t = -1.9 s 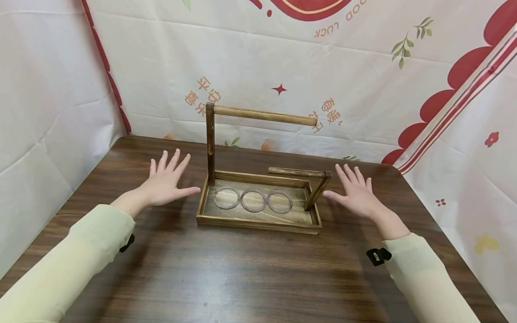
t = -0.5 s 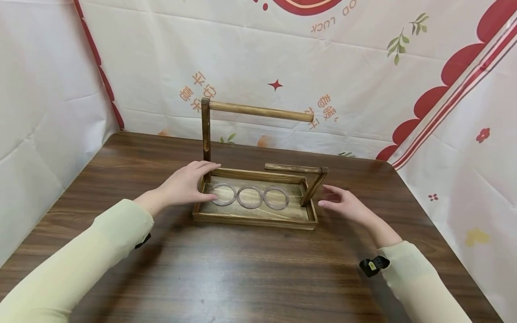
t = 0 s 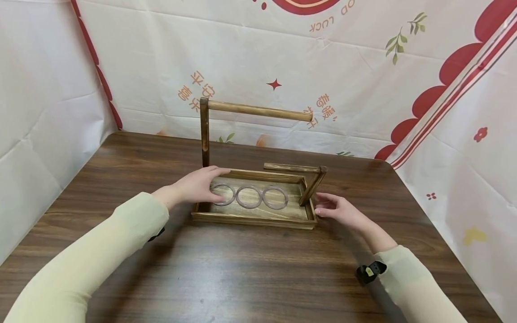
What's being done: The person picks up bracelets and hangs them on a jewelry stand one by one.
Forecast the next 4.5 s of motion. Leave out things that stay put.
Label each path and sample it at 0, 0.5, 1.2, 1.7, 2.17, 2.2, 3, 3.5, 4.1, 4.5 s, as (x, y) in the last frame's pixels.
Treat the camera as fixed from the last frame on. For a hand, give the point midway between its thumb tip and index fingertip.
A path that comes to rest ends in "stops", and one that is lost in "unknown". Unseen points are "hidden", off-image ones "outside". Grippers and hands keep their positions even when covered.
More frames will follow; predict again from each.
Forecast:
pale lilac translucent bangle: (222, 195) (222, 195) (225, 193) (226, 192) (228, 188) (228, 188) (229, 186) (232, 182) (233, 175) (235, 171)
left hand: (236, 185) (239, 189) (238, 193) (238, 192) (240, 187) (240, 186) (240, 185) (244, 183) (246, 177) (249, 171)

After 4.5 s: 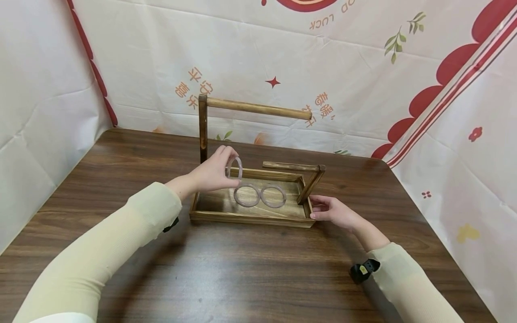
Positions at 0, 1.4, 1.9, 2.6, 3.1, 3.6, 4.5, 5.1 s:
pale lilac translucent bangle: (234, 170) (255, 162) (264, 162) (274, 161) (279, 160) (288, 160) (299, 164) (304, 167)
left hand: (248, 170) (267, 162) (276, 161) (287, 161) (292, 160) (300, 160) (310, 166) (313, 168)

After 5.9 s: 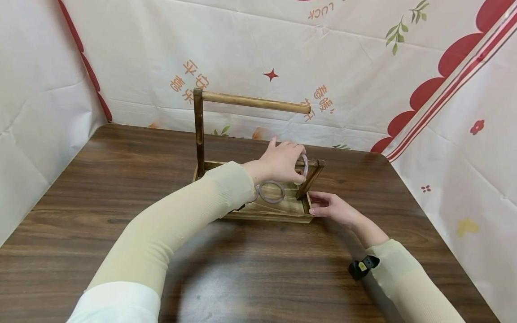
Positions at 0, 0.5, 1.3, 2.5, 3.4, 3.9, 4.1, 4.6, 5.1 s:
left hand: (314, 167) (316, 163) (289, 149) (265, 169) (264, 183) (262, 188) stops

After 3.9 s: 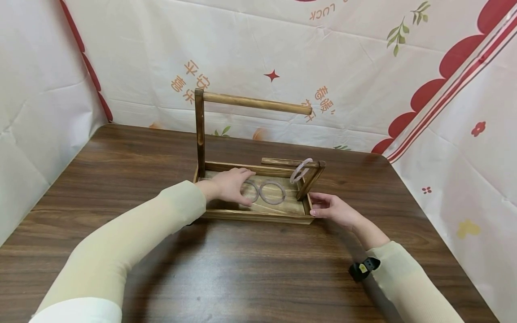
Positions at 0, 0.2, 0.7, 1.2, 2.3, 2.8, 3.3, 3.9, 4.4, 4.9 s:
pale lilac translucent bangle: (246, 192) (246, 192) (248, 192) (248, 191) (246, 185) (245, 177) (244, 173) (245, 169) stops
left hand: (263, 188) (263, 190) (263, 191) (262, 189) (258, 184) (256, 179) (256, 175) (256, 169) (258, 168) (260, 166)

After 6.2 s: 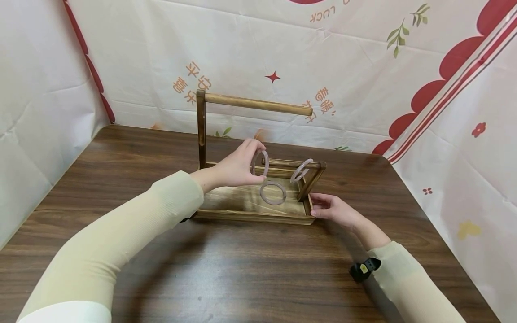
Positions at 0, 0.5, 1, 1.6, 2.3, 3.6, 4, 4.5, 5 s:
pale lilac translucent bangle: (260, 164) (268, 163) (275, 162) (284, 161) (289, 162) (292, 167) stops
left hand: (273, 164) (280, 162) (288, 162) (297, 162) (301, 163) (304, 166) (299, 153) (283, 149) (272, 151)

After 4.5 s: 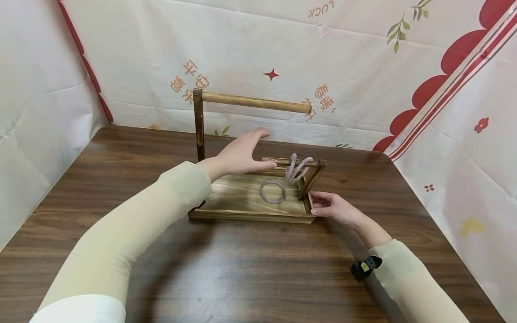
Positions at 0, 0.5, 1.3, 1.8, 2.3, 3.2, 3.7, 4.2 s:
left hand: (282, 148) (271, 150) (273, 170) (278, 180) (286, 187) unknown

